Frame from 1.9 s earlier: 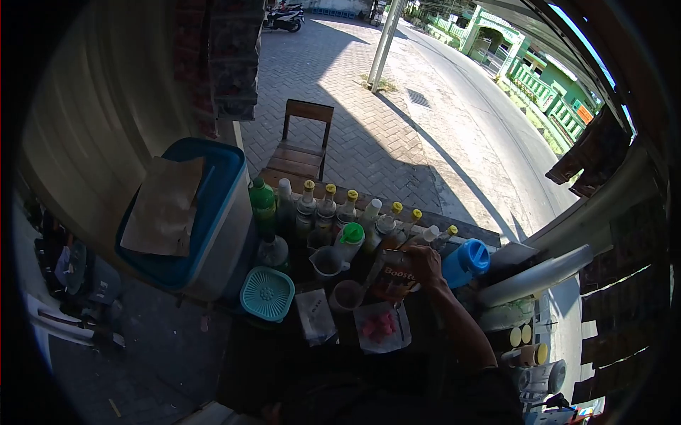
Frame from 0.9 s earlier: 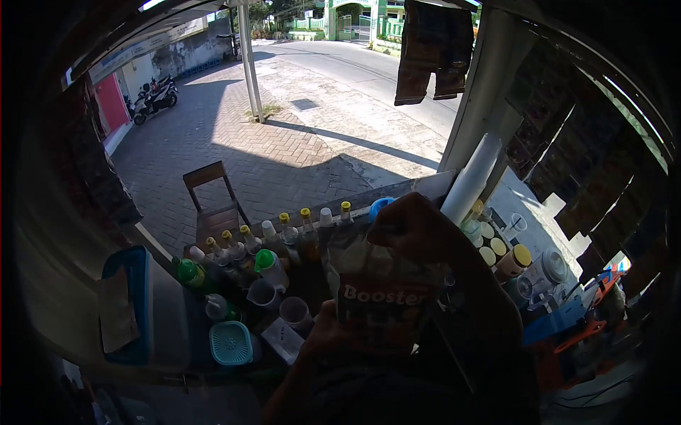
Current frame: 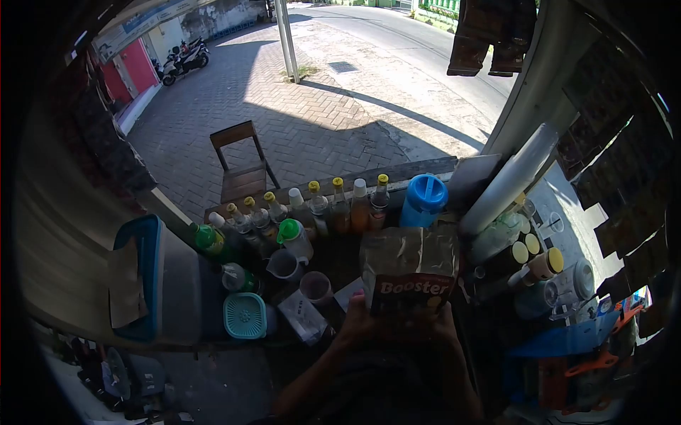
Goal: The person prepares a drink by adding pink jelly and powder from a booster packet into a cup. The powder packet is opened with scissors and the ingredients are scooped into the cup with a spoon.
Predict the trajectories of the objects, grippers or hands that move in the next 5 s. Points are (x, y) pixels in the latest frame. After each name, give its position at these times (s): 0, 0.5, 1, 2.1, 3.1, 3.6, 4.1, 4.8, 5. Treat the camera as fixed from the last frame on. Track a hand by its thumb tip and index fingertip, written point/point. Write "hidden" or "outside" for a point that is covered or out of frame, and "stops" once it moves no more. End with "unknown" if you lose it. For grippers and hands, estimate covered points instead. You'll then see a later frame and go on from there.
silver foil powder pouch: (410, 276) (481, 299) (484, 320) (483, 321) (415, 328) (380, 333) (390, 280) (404, 309) (395, 343)
red Booster paper label: (411, 297) (473, 314) (474, 332) (475, 333) (428, 343) (386, 349) (394, 317) (411, 338) hidden
left hand: (391, 313)/(393, 300) (365, 306)/(363, 304) (390, 289)/(396, 278) (390, 281)/(397, 278) (367, 322)/(363, 322) (313, 323)/(320, 325) (307, 239)/(325, 250) (376, 308)/(334, 252) (393, 334)/(382, 310)
right hand: (415, 316)/(415, 303) (459, 329)/(475, 314) (463, 342)/(479, 330) (467, 343)/(483, 329) (439, 329)/(442, 309) (423, 311)/(421, 301) (462, 231)/(458, 220) (452, 280)/(449, 270) (412, 342)/(412, 327)

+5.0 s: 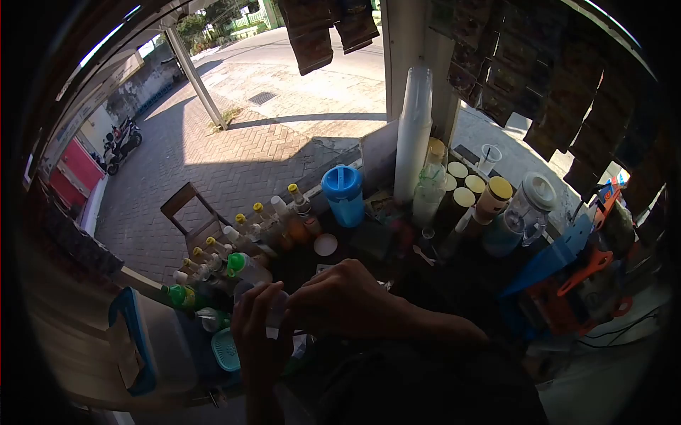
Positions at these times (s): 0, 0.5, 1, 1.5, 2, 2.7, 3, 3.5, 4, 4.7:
silver foil powder pouch: (293, 319) (322, 342) (283, 368) (306, 355) (283, 353) (274, 358) (249, 349) (240, 347) (268, 340) (286, 339)
black-handled scissors: hidden (440, 259) (444, 271) (443, 277) (362, 303) (301, 296) (272, 285) (272, 272) (358, 308) (367, 337)
left hand: (296, 313)/(273, 293) (282, 359)/(277, 359) (236, 368)/(232, 361) (271, 358)/(277, 354) (269, 342)/(280, 349) (286, 345)/(291, 346) (282, 345)/(237, 318) (274, 340)/(269, 337) (292, 348)/(291, 353) (312, 355)/(307, 356)
right hand: (301, 314)/(296, 300) (437, 266)/(442, 259) (441, 288)/(448, 269) (437, 295)/(442, 288) (353, 338)/(357, 316) (281, 349)/(285, 328) (250, 345)/(253, 325) (243, 339)/(249, 319) (336, 368)/(326, 333) (349, 376)/(318, 331)

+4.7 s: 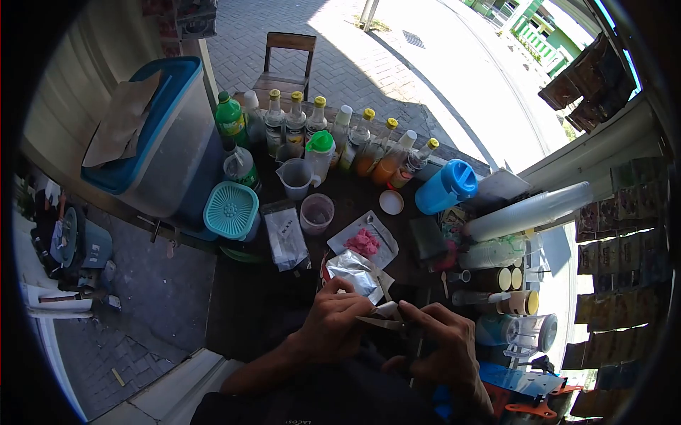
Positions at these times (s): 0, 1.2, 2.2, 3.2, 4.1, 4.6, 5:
silver foil powder pouch: (356, 280) (358, 269) (335, 322) (337, 319) (337, 320) (362, 329) (359, 342)
red Booster paper label: hidden hidden (343, 345) (343, 350) (339, 354) (351, 349) (345, 360)
black-handled scissors: (402, 327) (481, 273) (428, 293) (425, 315) (411, 321) (403, 325) (402, 332)
left hand: (371, 317)/(368, 316) (388, 338)/(400, 314) (370, 296)/(374, 290) (374, 302)/(383, 297) (372, 314)/(377, 310) (356, 307)/(354, 300) (347, 317)/(342, 297)
right hand: (388, 362)/(406, 303) (405, 347)/(441, 330) (429, 340)/(425, 294) (432, 348)/(419, 309) (427, 350)/(410, 317) (414, 367)/(405, 322) (417, 374)/(407, 332)

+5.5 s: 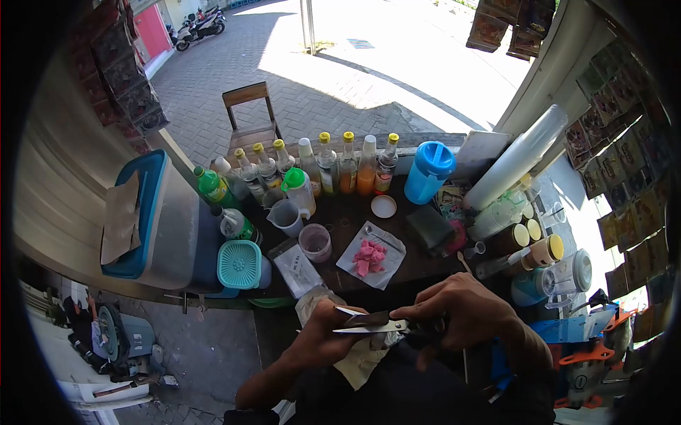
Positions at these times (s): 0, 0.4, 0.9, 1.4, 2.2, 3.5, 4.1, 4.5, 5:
silver foil powder pouch: (351, 338) (354, 343) (354, 342) (353, 331) (377, 336) (438, 242) (454, 243) (454, 240) (451, 239)
red Booster paper label: (360, 364) (362, 369) (359, 370) (362, 360) (368, 353) (423, 264) (431, 259) (426, 262) (412, 262)
black-handled scissors: (396, 325) (393, 328) (387, 329) (394, 325) (475, 296) (479, 291) stops
left hand: (372, 329)/(374, 322) (376, 336)/(380, 324) (372, 338)/(383, 321) (383, 340)/(390, 332) (374, 329)/(380, 327) (460, 246)/(467, 242) (463, 240)/(462, 227) (457, 223)/(455, 217) (447, 219)/(451, 216)
right hand: (422, 357)/(397, 318) (416, 363)/(390, 318) (409, 357)/(382, 319) (411, 367)/(392, 325) (466, 311)/(482, 290) (431, 259)/(446, 241) (467, 246)/(469, 238) (469, 243)/(471, 240) (417, 287)/(422, 273)

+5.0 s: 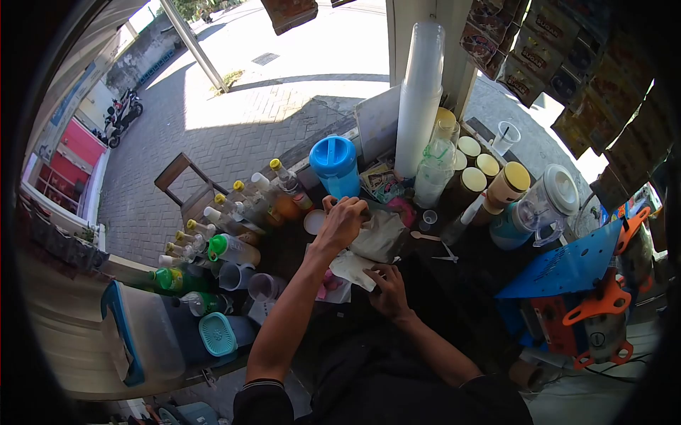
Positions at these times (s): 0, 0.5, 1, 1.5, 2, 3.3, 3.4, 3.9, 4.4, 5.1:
silver foil powder pouch: (375, 236) (373, 239) (376, 246) (375, 252) (384, 246) (308, 323) (288, 339) (227, 376) (274, 360) (420, 287)
red Booster paper label: (355, 270) (367, 293) (439, 282) (390, 169) (375, 188) (359, 211) stops
left hand: (360, 218)/(364, 212) (358, 217)/(360, 216) (360, 235)/(363, 233) (366, 246)/(373, 240) (372, 240)/(379, 231) (289, 294)/(282, 291) (265, 316)/(256, 313) (221, 380)/(216, 381) (222, 378)/(218, 381) (272, 292)/(226, 276)
right hand: (368, 294)/(365, 280) (383, 316)/(377, 312) (462, 261)/(462, 259) (406, 165)/(410, 151) (396, 179)/(399, 171) (329, 298)/(323, 298) (306, 316)/(299, 315) (246, 371)/(238, 366) (276, 290)/(273, 300) (389, 282)/(366, 280)

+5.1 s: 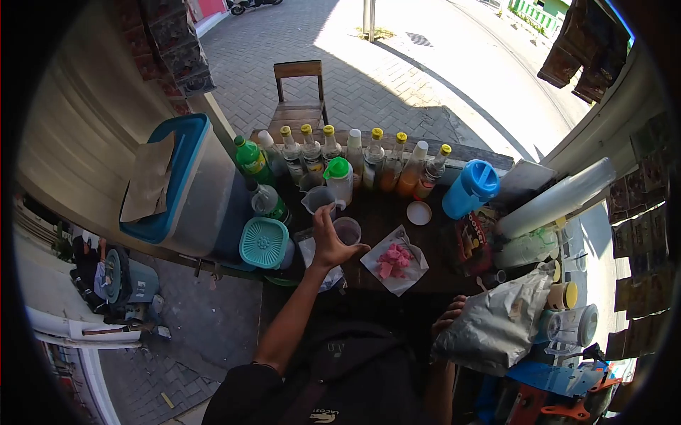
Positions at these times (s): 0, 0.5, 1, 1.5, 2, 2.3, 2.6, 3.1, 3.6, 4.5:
silver foil powder pouch: (495, 324) (511, 337) (465, 314) (411, 262) (400, 260) (394, 257) (399, 252) (395, 249) (392, 252) (388, 252)
clear pink-tinted plastic cup: (345, 233) (352, 246) stops
left hand: (370, 248)/(335, 203) (358, 260)/(342, 234) (356, 275)/(329, 242) (357, 271)/(365, 261) (365, 248)/(383, 242) (351, 257)/(375, 243) (360, 252)/(380, 242) (373, 263)/(398, 252) (357, 254)/(392, 242) (350, 253)/(387, 240)
right hand: (470, 306)/(464, 294) (487, 315)/(485, 305) (478, 320)/(459, 300) (435, 291)/(427, 281) (413, 296)/(432, 285) (398, 286)/(428, 270) (405, 284)/(436, 267) (404, 284)/(441, 269) (398, 289)/(436, 274) (391, 288)/(428, 270)

